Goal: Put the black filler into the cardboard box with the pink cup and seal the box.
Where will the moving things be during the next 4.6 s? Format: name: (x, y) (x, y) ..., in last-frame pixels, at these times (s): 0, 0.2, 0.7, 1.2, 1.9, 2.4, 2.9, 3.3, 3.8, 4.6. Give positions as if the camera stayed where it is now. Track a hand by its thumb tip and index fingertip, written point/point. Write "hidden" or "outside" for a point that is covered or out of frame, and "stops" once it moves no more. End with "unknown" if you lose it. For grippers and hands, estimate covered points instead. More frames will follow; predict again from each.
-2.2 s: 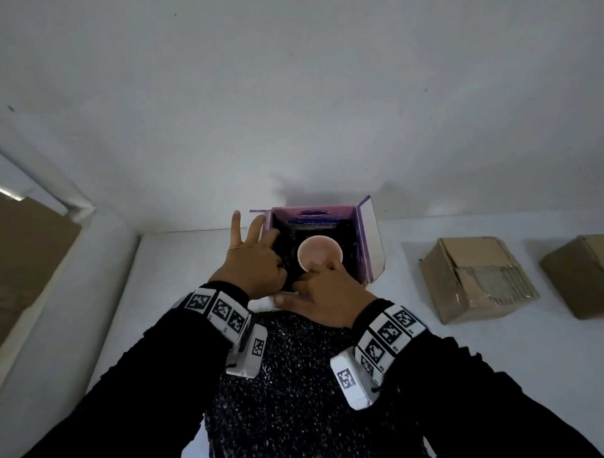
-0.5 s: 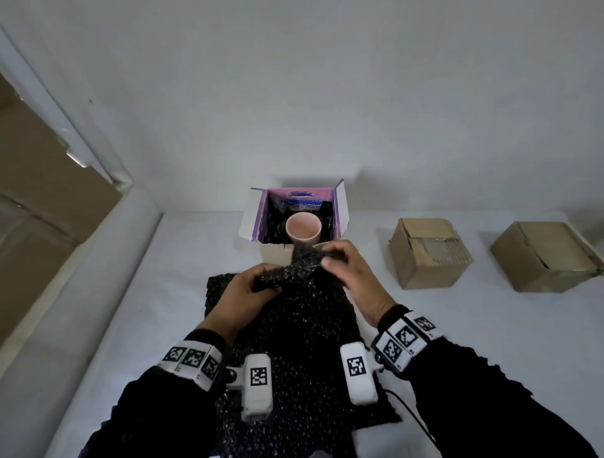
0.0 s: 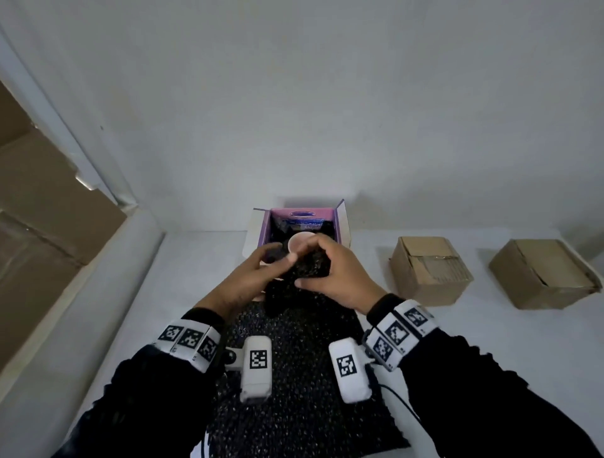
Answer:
black bubble wrap sheet: (300, 279) (305, 262) (341, 208) (307, 233) (308, 258) (299, 258) (296, 259) hidden hidden hidden
black bubble wrap sheet: (302, 392) (302, 392) (302, 392) (302, 392) (302, 392) (302, 392) (302, 392) (302, 392) (302, 392) (287, 271)
left hand: (293, 252)/(291, 248) (290, 246)/(293, 245) (321, 232)/(302, 203) (276, 238)/(287, 234) (296, 254)/(286, 272) (285, 262)/(287, 268) (279, 275)/(271, 277) (279, 282)/(288, 263) (263, 323)/(260, 309) (283, 289)/(285, 287)
right hand: (295, 283)/(298, 254) (294, 280)/(303, 236) (322, 216)/(324, 210) (334, 212)/(315, 212) (295, 267)/(311, 264) (304, 249)/(318, 266) (300, 262)/(323, 274) (302, 269)/(310, 267) (299, 325)/(306, 324) (295, 249)/(295, 232)

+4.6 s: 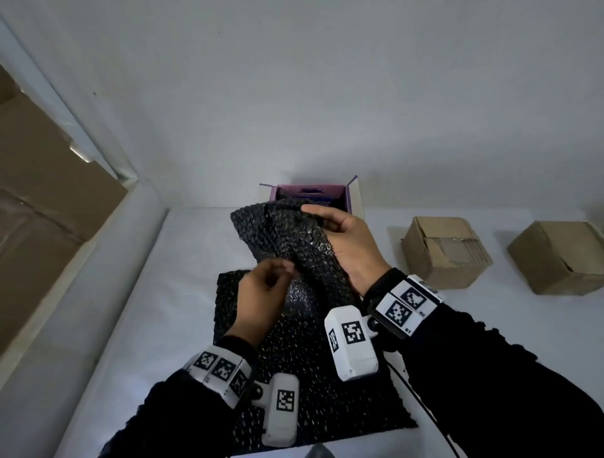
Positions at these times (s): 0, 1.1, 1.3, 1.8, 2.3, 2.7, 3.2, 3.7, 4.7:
black bubble wrap sheet: (294, 250) (302, 237) (304, 263) (308, 215) (325, 214) (334, 220) (329, 221) (326, 233) (315, 239)
left hand: (290, 271)/(293, 269) (267, 224)/(271, 217) (247, 231)/(255, 227) (242, 212)/(261, 189) (291, 228)/(290, 226) (295, 238)/(297, 227) (294, 240)/(302, 241) (303, 244)/(295, 233) (302, 216)/(293, 221)
right hand: (304, 229)/(304, 211) (322, 208)/(319, 196) (342, 276)/(342, 262) (349, 201)/(358, 197) (336, 195)/(326, 186) (327, 238)/(311, 223) (330, 230)/(324, 237) (336, 226)/(331, 216) (328, 217)/(335, 224)

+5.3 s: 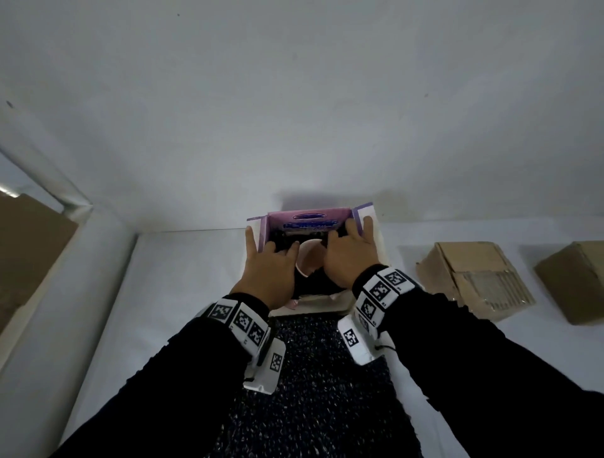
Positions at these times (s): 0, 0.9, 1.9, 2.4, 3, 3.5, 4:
black bubble wrap sheet: (316, 392) (316, 392) (316, 392) (316, 392) (307, 404) (320, 225) (286, 213)
left hand: (295, 280)/(296, 240) (308, 278)/(282, 256) (302, 288)/(298, 257) (300, 346)/(298, 307) (293, 351)/(299, 324) (256, 199)/(248, 167) (295, 270)/(287, 266)
right hand: (328, 250)/(333, 240) (331, 277)/(340, 277) (343, 255)/(331, 244) (351, 363)/(366, 334) (358, 395)/(354, 360) (407, 183)/(407, 169) (363, 272)/(351, 259)

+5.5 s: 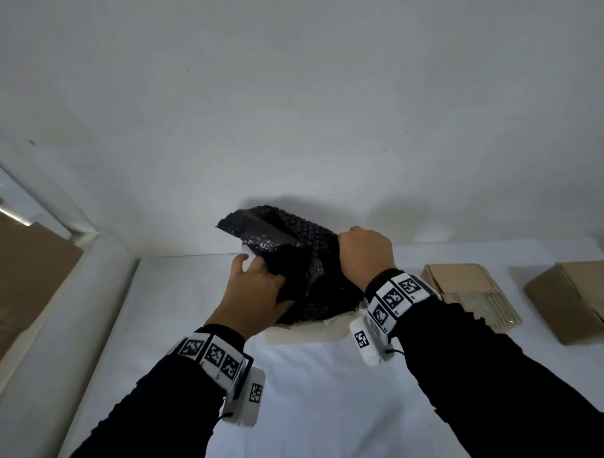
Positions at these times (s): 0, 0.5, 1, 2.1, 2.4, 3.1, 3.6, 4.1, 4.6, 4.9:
black bubble wrap sheet: (300, 263) (298, 262) (296, 267) (299, 286) (302, 288) (302, 286) (308, 282) (305, 284) (298, 284) (296, 283)
left hand: (294, 301)/(283, 283) (287, 309)/(290, 270) (279, 251)/(269, 227) (288, 286)/(279, 272) (292, 284)/(294, 258) (304, 314)/(292, 262) (299, 314)/(289, 270) (297, 318)/(278, 329) (288, 318)/(287, 323) (296, 315)/(289, 308)
right hand: (349, 248)/(346, 250) (315, 273)/(318, 262) (312, 250)/(318, 226) (314, 262)/(313, 260) (312, 263)/(306, 256) (322, 297)/(310, 266) (301, 328)/(333, 326) (313, 346)/(334, 315) (309, 279)/(323, 274) (313, 268)/(321, 276)

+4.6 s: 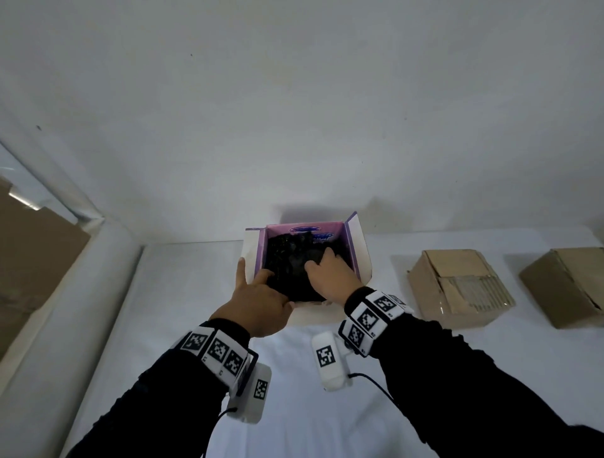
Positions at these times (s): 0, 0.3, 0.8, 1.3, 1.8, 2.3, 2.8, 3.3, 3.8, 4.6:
cardboard box with purple interior: (306, 272) (306, 272) (306, 272) (306, 272) (305, 273) (306, 275) (306, 277) (306, 279) (304, 305) (305, 304)
black bubble wrap sheet: (300, 266) (298, 264) (296, 262) (295, 261) (309, 289) stops
left hand: (290, 300)/(289, 305) (298, 296)/(291, 291) (288, 289)/(281, 239) (293, 287)/(286, 240) (253, 252)/(223, 243) (278, 291)/(287, 267) (280, 295)/(299, 286) (284, 294)/(295, 292) (269, 308)/(264, 257) (267, 305)/(262, 281)
right hand: (311, 263)/(324, 259) (315, 252)/(322, 261) (308, 249)/(298, 231) (305, 275)/(307, 255) (352, 244)/(363, 226) (339, 275)/(333, 261) (312, 300)/(325, 309) (335, 281)/(329, 281) (336, 260)/(352, 268) (340, 256)/(335, 253)

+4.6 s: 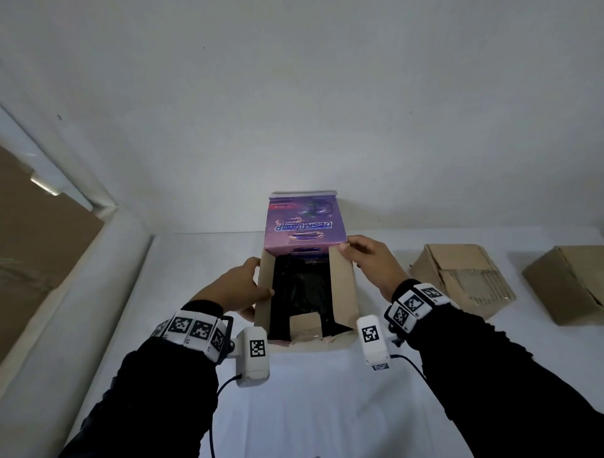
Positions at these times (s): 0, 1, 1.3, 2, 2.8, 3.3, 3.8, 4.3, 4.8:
cardboard box with purple interior: (307, 291) (319, 311) (319, 313) (319, 309) stops
left hand: (270, 291)/(266, 269) (262, 253)/(268, 246) (282, 306)/(281, 285) (286, 331)/(285, 315) (297, 346)/(292, 331) (308, 346)/(298, 331) stops
right hand: (342, 247)/(337, 244) (326, 312)/(336, 300) (327, 341)/(329, 336) (370, 326)/(376, 320) (329, 346)/(334, 338) (333, 341)/(337, 340) (334, 340)/(338, 348) (330, 344)/(340, 344) (334, 339)/(347, 342)

